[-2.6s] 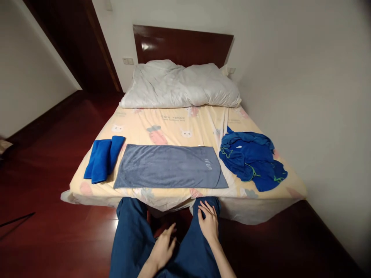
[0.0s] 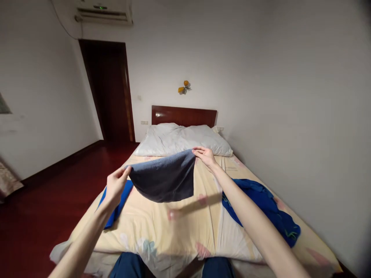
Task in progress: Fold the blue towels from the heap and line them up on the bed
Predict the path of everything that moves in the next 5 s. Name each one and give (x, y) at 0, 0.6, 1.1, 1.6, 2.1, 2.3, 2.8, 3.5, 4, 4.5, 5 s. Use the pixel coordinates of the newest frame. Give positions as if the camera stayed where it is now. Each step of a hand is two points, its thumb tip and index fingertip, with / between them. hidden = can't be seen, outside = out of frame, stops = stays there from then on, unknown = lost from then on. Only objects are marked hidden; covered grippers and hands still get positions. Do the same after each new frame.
grey-blue towel with white lettering: (164, 177) (167, 185) (185, 212) (172, 183) (174, 216) (174, 217) (173, 220) (174, 221) (174, 223) (175, 222) (173, 219)
left hand: (132, 167)/(131, 170) (135, 152)/(131, 155) (152, 183)/(149, 186) (153, 160)/(152, 163) (151, 238)/(148, 247) (151, 241)/(148, 252) (146, 250)/(142, 258) (155, 212)/(152, 218) (156, 194)/(157, 193) (156, 190)/(157, 191) (168, 196)/(169, 190)
right hand: (192, 151)/(193, 149) (207, 165)/(209, 161) (226, 194)/(229, 192) (203, 167)/(206, 169) (199, 236)/(204, 237) (201, 239)/(204, 239) (203, 249)/(205, 251) unknown

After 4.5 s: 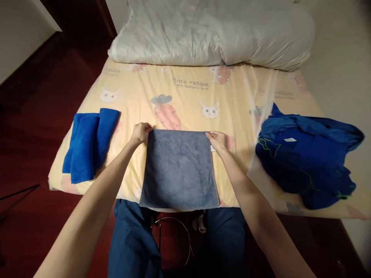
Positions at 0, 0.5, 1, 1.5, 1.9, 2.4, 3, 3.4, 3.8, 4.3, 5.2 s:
left hand: (151, 129)/(152, 129) (170, 139)/(171, 130) (169, 152)/(168, 139) (145, 209)/(148, 192) (140, 207)/(152, 195) (136, 202)/(147, 190) (136, 201)/(144, 194) (140, 188)/(141, 186) (141, 188)/(141, 186) (149, 206)/(151, 192) (137, 211)/(149, 198)
right hand: (204, 132)/(206, 134) (190, 140)/(190, 131) (193, 148)/(196, 136) (207, 208)/(208, 191) (217, 211)/(208, 198) (218, 205)/(209, 195) (217, 201)/(213, 195) (215, 192)/(215, 197) (215, 192)/(215, 196) (214, 206)/(212, 192) (220, 214)/(210, 203)

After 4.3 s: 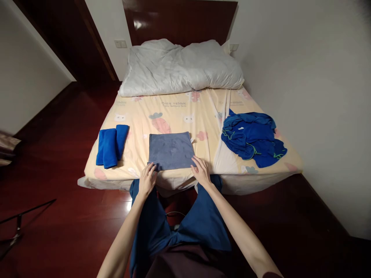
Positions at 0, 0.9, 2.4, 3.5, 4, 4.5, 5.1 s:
grey-blue towel with white lettering: (171, 151) (173, 160) (172, 161) (172, 161) (172, 165) stops
left hand: (155, 173)/(156, 165) (148, 181)/(155, 172) (147, 172)/(147, 176) (153, 178)/(157, 167) (147, 182)/(152, 172) (146, 177)/(146, 172) (148, 175)/(148, 174)
right hand: (193, 166)/(191, 158) (201, 176)/(193, 169) (197, 168)/(198, 172) (192, 174)/(188, 166) (197, 178)/(190, 171) (197, 171)/(197, 170) (197, 170)/(198, 171)

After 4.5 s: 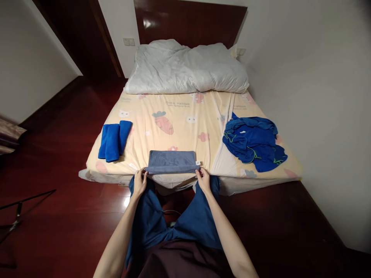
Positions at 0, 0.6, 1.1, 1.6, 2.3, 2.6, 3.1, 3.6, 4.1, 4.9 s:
grey-blue towel with white lettering: (172, 162) (172, 164) (172, 164) (172, 162) (172, 159) (173, 160) (173, 159) (173, 159) (173, 159) (131, 137)
left hand: (146, 173)/(146, 168) (148, 172)/(148, 171) (152, 176)/(155, 166) (148, 171)/(151, 163) (149, 157)/(148, 155) (151, 157)/(151, 151) (162, 159)/(160, 152) (156, 158)/(158, 152) (158, 162)/(160, 157) (127, 159)/(129, 153)
right hand: (197, 171)/(196, 170) (196, 170)/(198, 171) (191, 175)/(188, 167) (196, 170)/(193, 162) (194, 158)/(194, 156) (192, 159)/(192, 153) (177, 160)/(178, 153) (197, 166)/(199, 165) (188, 157)/(191, 160) (119, 129)/(125, 124)

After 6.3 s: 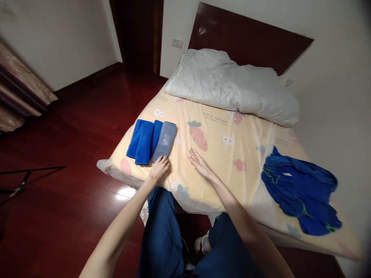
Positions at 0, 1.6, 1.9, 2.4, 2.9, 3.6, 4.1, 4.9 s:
blue towel with green trim: (282, 191) (233, 193) (233, 197) (229, 198) (242, 220) (229, 204) (210, 200) (266, 192)
left hand: (166, 166)/(170, 165) (197, 232)/(204, 215) (207, 214)/(220, 203) (205, 217)/(216, 214) (252, 238)/(250, 234) (270, 182)/(258, 170) (227, 154)/(214, 143) (212, 113)/(209, 108)
right hand: (189, 156)/(190, 147) (218, 214)/(211, 212) (216, 223)/(210, 226) (251, 220)/(245, 218) (292, 255)/(275, 241) (274, 249)/(274, 243) (277, 228)/(268, 222) outside

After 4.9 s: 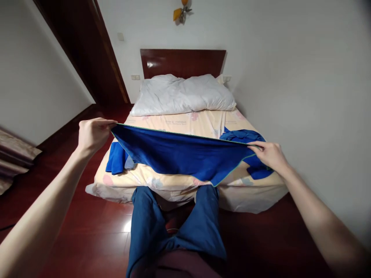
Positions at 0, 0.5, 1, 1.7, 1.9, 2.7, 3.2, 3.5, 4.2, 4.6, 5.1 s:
blue towel with green trim: (183, 156) (188, 164) (190, 159) (183, 147) (182, 155) (182, 159) (183, 160) (183, 164) (179, 157) stops
left hand: (111, 125)/(116, 124) (111, 150)/(113, 150) (141, 134)/(140, 134) (143, 162)/(145, 162) (144, 172)/(145, 173) (150, 166)/(150, 166) (151, 144)/(152, 143) (153, 142)/(153, 142) (164, 146)/(160, 141) (162, 144)/(157, 141) (162, 158)/(160, 150)

